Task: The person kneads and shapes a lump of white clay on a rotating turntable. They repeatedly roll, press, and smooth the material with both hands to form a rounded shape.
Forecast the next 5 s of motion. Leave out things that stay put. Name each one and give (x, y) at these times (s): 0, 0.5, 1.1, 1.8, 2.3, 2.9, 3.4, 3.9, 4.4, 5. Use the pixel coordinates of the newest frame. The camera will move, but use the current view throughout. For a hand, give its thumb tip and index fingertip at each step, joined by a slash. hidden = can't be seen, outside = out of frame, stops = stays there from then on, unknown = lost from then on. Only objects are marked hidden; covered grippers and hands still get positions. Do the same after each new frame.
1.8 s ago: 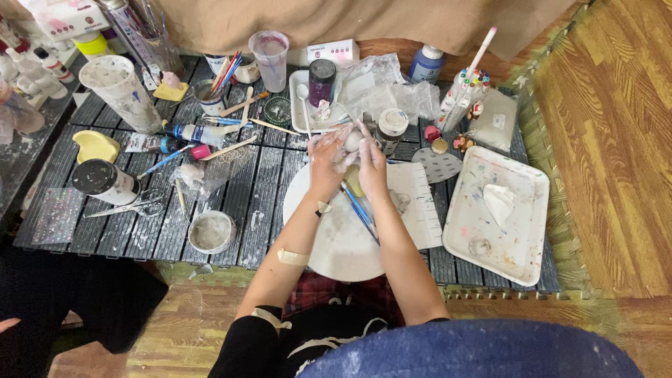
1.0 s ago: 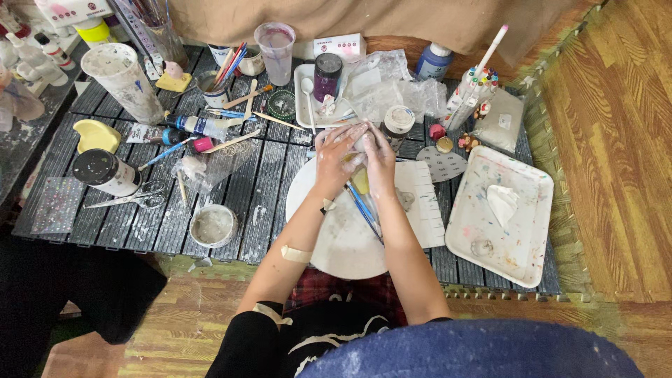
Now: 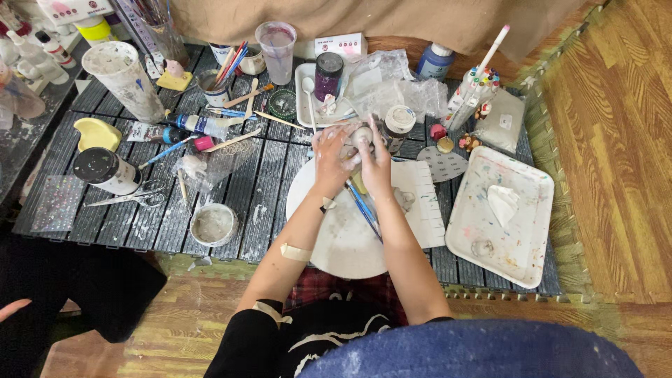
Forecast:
right hand: (362, 141)/(370, 119) (368, 139)/(367, 120) (381, 135)/(363, 123) (372, 137)/(362, 122) (377, 138)/(366, 121) (351, 147)/(356, 127) (361, 144)/(360, 137) (368, 137)/(357, 132) (368, 139)/(362, 133) (362, 143)/(369, 140)

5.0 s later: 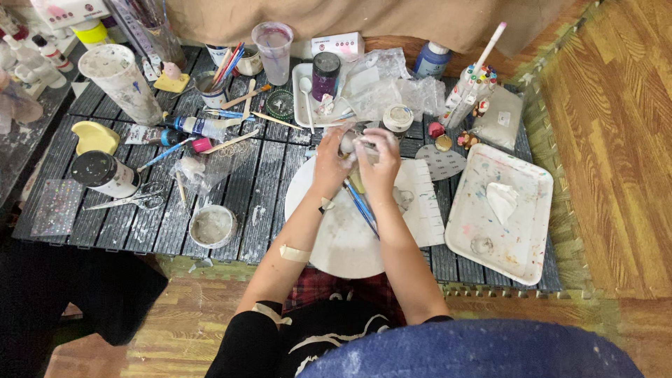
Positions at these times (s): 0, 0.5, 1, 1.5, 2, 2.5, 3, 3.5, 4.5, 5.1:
rounded lump of white clay: (349, 145) (350, 152) (345, 155) (340, 155) (372, 144) (373, 152) stops
left hand: (355, 151)/(350, 124) (366, 152)/(356, 140) (352, 145)/(351, 144) (315, 144)/(343, 136) (368, 160)/(355, 133) (379, 169)/(373, 138) (381, 172)/(379, 140) (378, 167)/(372, 130) (368, 162)/(371, 135) (373, 164)/(372, 137)
right hand: (356, 143)/(363, 140) (397, 194)/(398, 188) (380, 204)/(388, 187) (339, 162)/(336, 140) (373, 149)/(381, 129) (383, 144)/(373, 131) (388, 145)/(379, 131) (389, 142)/(379, 132) (385, 143)/(375, 124) (393, 140)/(370, 127)

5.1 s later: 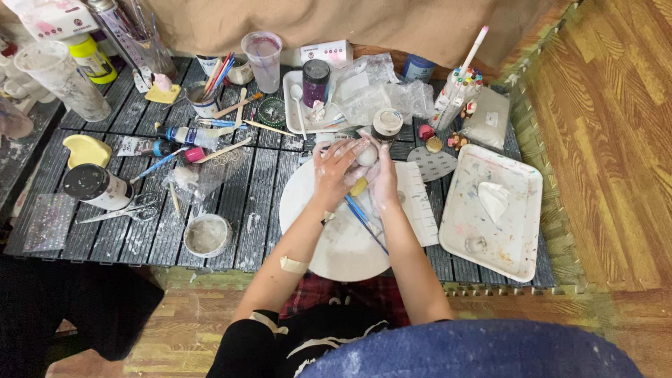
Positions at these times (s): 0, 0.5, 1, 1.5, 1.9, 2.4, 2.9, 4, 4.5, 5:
right hand: (385, 145)/(363, 133) (389, 145)/(365, 134) (375, 148)/(357, 140) (384, 149)/(362, 138) (377, 150)/(368, 145) (363, 155)/(362, 143) (364, 155)/(362, 145) (364, 157)/(367, 149) (369, 154)/(372, 149) (378, 150)/(373, 147)

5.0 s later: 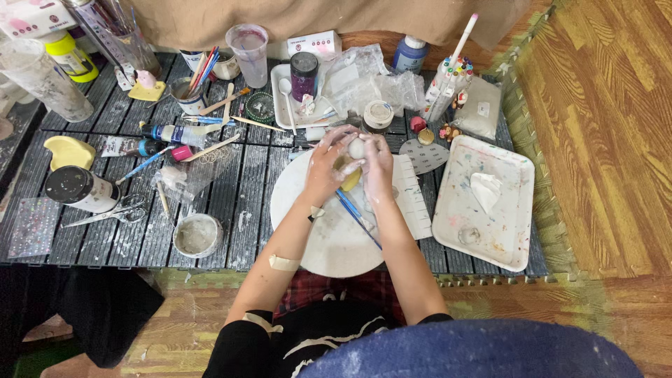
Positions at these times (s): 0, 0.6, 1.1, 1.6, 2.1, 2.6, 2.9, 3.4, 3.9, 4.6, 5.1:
rounded lump of white clay: (357, 148) (354, 145) (355, 146) (355, 145) (351, 143) (349, 146) (348, 145) (344, 138) (352, 140) (357, 146) (362, 150)
left hand: (360, 167)/(356, 136) (357, 160)/(350, 131) (359, 161)/(353, 132) (355, 161)/(348, 132) (358, 159)/(346, 132) (358, 160)/(342, 134) (359, 160)/(342, 136) (347, 149)/(337, 124) (355, 156)/(347, 127) (359, 164)/(354, 131) (362, 166)/(358, 134)
right hand: (369, 141)/(365, 138) (358, 148)/(358, 137) (362, 147)/(361, 138) (354, 148)/(357, 133) (357, 146)/(358, 131) (358, 147)/(357, 136) (365, 143)/(356, 137) (368, 139)/(358, 128) (363, 140)/(356, 129) (371, 140)/(358, 135) (384, 135)/(365, 137)

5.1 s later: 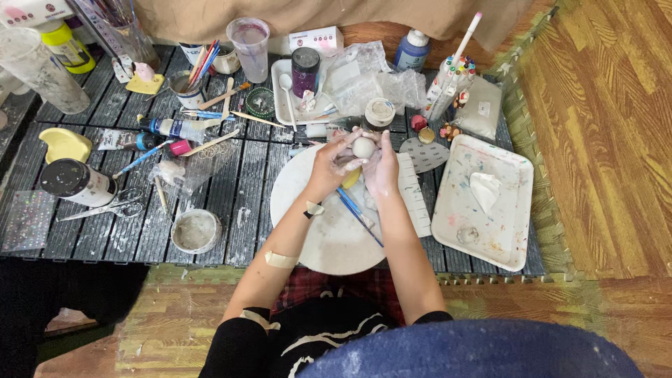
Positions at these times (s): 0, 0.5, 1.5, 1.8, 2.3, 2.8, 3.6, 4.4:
rounded lump of white clay: (363, 147) (359, 145) (337, 139) (336, 138) (338, 133) (350, 137) (350, 142) (351, 146)
left hand: (363, 164)/(360, 131) (361, 161)/(356, 130) (329, 137)/(335, 123) (332, 140)/(335, 126) (342, 145)/(330, 122) (349, 153)/(341, 125) (355, 156)/(343, 126) (355, 163)/(349, 132)
right hand: (386, 132)/(367, 134) (367, 141)/(364, 135) (385, 183)/(375, 173) (370, 165)/(368, 146) (355, 121)/(339, 121) (371, 128)/(353, 123) (358, 139)/(351, 124) (348, 145)/(347, 130)

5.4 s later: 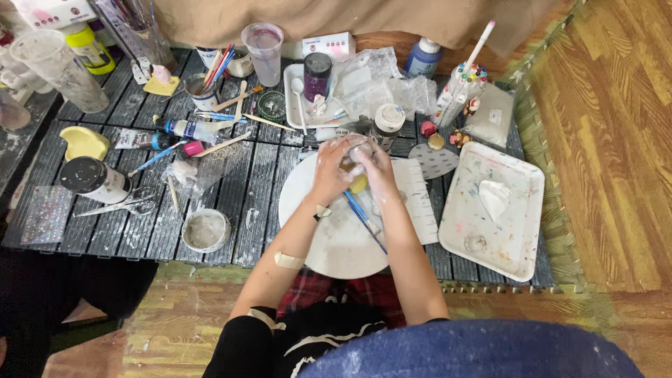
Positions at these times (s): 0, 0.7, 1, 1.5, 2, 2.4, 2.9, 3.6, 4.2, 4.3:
left hand: (366, 167)/(361, 140) (368, 165)/(361, 140) (367, 161)/(364, 137) (373, 172)/(367, 141) (371, 165)/(358, 138) (369, 166)/(359, 130) (370, 166)/(362, 131) (363, 168)/(356, 123) (370, 165)/(365, 136) (367, 161)/(367, 135)
right hand: (358, 153)/(359, 138) (368, 145)/(354, 135) (379, 140)/(360, 129) (375, 143)/(362, 131) (369, 144)/(359, 134) (370, 144)/(359, 136) (376, 141)/(362, 133) (357, 149)/(357, 135) (371, 140)/(358, 136) (388, 140)/(366, 133)

